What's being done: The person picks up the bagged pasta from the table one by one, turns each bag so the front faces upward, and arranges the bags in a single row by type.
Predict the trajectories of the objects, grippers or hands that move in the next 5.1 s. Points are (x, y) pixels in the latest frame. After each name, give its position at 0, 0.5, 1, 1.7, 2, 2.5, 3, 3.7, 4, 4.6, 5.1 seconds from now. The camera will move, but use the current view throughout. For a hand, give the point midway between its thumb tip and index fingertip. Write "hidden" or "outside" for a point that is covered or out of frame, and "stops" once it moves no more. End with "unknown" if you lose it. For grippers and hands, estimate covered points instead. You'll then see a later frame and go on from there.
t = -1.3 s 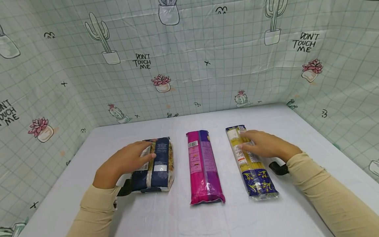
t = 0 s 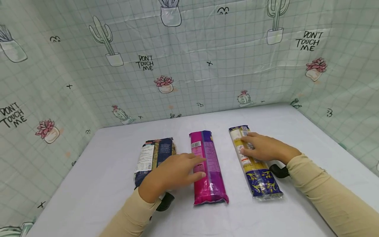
yellow and blue spaghetti bag: (254, 161) (254, 161) (254, 161) (254, 161) (254, 161) (254, 161) (254, 162) (247, 160) (246, 159) (245, 156) (243, 154)
left hand: (206, 167) (236, 177) (254, 181) (260, 183) (259, 184) (259, 185) (258, 181) (251, 175) (251, 173) (252, 179) (257, 169)

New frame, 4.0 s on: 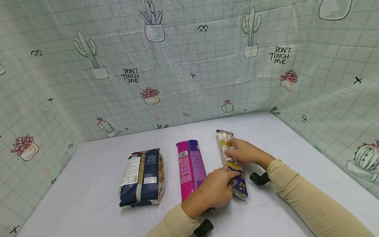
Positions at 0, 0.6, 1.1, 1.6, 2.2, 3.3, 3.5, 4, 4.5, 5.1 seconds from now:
yellow and blue spaghetti bag: (232, 164) (230, 162) (228, 160) (227, 151) (226, 143) (221, 139) (221, 140) (221, 139) (222, 140) (218, 140)
left hand: (236, 178) (237, 183) (240, 173) (226, 153) (225, 152) (220, 155) (221, 154) (219, 153) (222, 158) (220, 155)
right hand: (226, 146) (226, 147) (225, 147) (227, 137) (227, 130) (221, 131) (220, 134) (223, 134) (225, 134) (222, 133)

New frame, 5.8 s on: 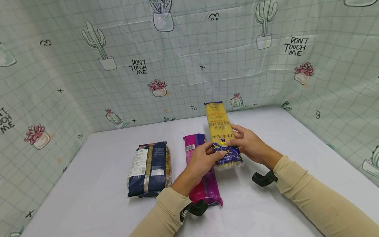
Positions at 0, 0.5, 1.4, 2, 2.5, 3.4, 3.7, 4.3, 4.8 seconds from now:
yellow and blue spaghetti bag: (221, 134) (225, 134) (235, 133) (236, 133) stops
left hand: (224, 146) (222, 145) (231, 151) (233, 151) (237, 154) (232, 153) (225, 152) (212, 153) (201, 154)
right hand: (228, 133) (230, 131) (240, 129) (242, 128) (245, 129) (248, 127) (241, 128) (223, 144) (217, 152)

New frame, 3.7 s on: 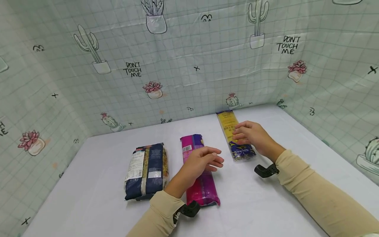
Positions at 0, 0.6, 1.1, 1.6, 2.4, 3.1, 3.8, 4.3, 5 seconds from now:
left hand: (221, 152) (209, 153) (198, 154) (193, 153) (194, 158) (194, 158) (196, 157) (200, 155) (197, 155)
right hand: (237, 127) (219, 144) (214, 152) (213, 156) (211, 155) (212, 154) (208, 153) (205, 156) (206, 153)

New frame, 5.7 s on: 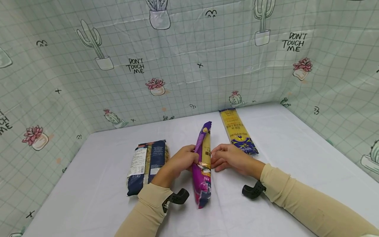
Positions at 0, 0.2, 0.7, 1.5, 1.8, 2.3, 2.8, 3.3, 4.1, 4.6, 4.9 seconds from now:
pink and purple spaghetti bag: (203, 163) (203, 162) (203, 156) (210, 158) (209, 158) (206, 156) (208, 157) (208, 154) (214, 146) (219, 142) (218, 138)
left hand: (201, 154) (201, 153) (199, 147) (210, 152) (210, 153) (204, 148) (204, 145) (204, 146) (212, 153) (217, 157) (216, 153)
right hand: (213, 154) (215, 155) (209, 154) (211, 150) (211, 150) (218, 149) (213, 146) (213, 145) (220, 137) (225, 133) (228, 131)

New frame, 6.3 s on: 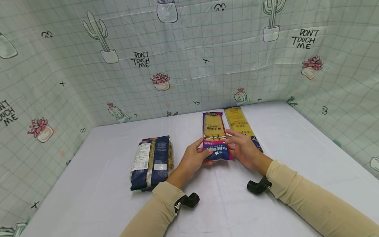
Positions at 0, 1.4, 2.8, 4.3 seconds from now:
left hand: (210, 142) (209, 149) (199, 145) (150, 137)
right hand: (227, 134) (225, 139) (214, 145) (177, 155)

